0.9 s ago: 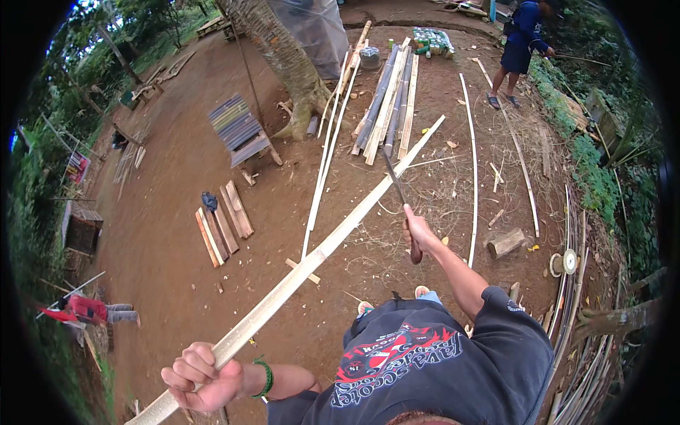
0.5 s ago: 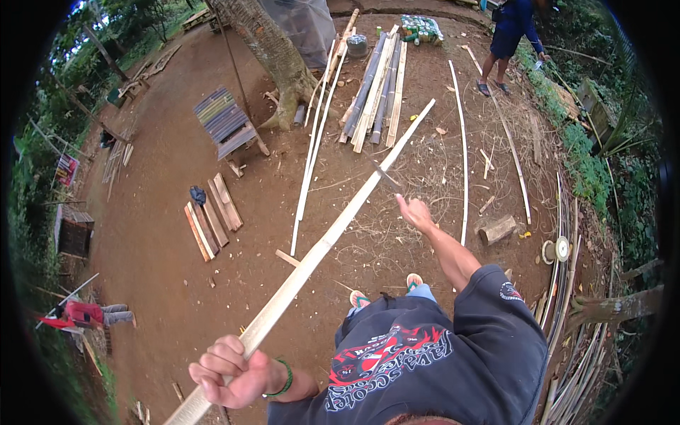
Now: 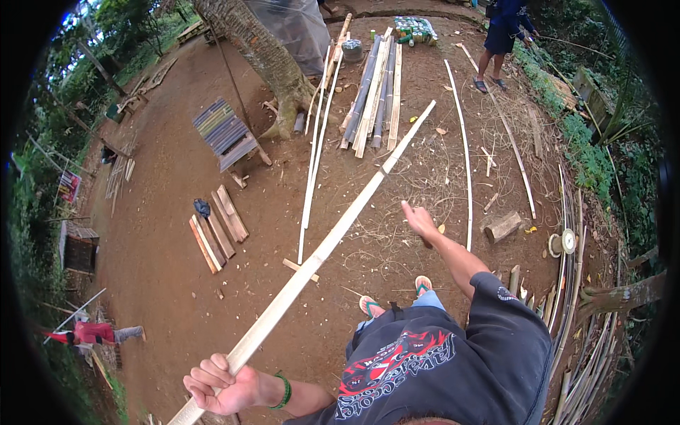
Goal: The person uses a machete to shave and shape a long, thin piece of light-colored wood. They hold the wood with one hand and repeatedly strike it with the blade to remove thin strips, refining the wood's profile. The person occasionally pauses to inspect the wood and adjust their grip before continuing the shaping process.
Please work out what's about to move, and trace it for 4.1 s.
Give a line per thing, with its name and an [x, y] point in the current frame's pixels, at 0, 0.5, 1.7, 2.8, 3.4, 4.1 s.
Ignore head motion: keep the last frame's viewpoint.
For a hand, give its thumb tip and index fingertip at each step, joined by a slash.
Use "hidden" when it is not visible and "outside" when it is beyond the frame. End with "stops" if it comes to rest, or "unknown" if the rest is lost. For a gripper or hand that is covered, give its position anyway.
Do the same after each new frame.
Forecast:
long pale bamboo strip: [292, 289] [274, 291] [345, 391] [332, 417] [335, 415] [336, 410]
machete with brown handle: [402, 198] [436, 199] [340, 415] outside outside outside
left hand: [189, 387]/[211, 393] [175, 372]/[199, 379] [351, 399]/[343, 378] [335, 418]/[334, 406] [335, 417]/[336, 406] [337, 409]/[340, 398]
right hand: [404, 202]/[411, 220] [435, 194]/[440, 209] [327, 394]/[296, 385] outside outside outside

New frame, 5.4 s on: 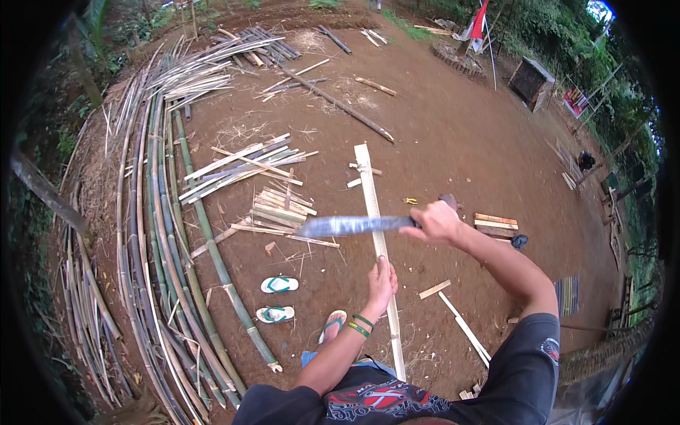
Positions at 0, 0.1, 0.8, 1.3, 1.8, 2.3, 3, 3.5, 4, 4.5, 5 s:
long pale bamboo strip: [382, 260] [383, 258] [393, 263] [383, 259] [383, 270] [377, 269] [371, 266] [365, 272] [375, 282] [369, 269] [374, 278]
machete with brown handle: [375, 223] [380, 240] [396, 170] [381, 168] [462, 62] [368, 261] [359, 247] [366, 161] [404, 86] [357, 227] [400, 90]
left hand: [382, 259]/[392, 273] [383, 259]/[393, 274] [390, 264]/[397, 278] [384, 256]/[391, 270] [384, 269]/[393, 283] [368, 258]/[383, 272] [366, 263]/[379, 281] [359, 272]/[373, 289] [370, 282]/[383, 302] [359, 263]/[376, 271] [371, 278]/[384, 287]
right hand: [405, 227]/[424, 219] [407, 234]/[424, 218] [421, 176]/[441, 166] [399, 191]/[420, 185] [464, 76]/[465, 101] [394, 265]/[411, 247] [386, 247]/[406, 231] [397, 174]/[419, 171] [416, 103]/[437, 114] [386, 236]/[404, 227] [422, 110]/[439, 118]

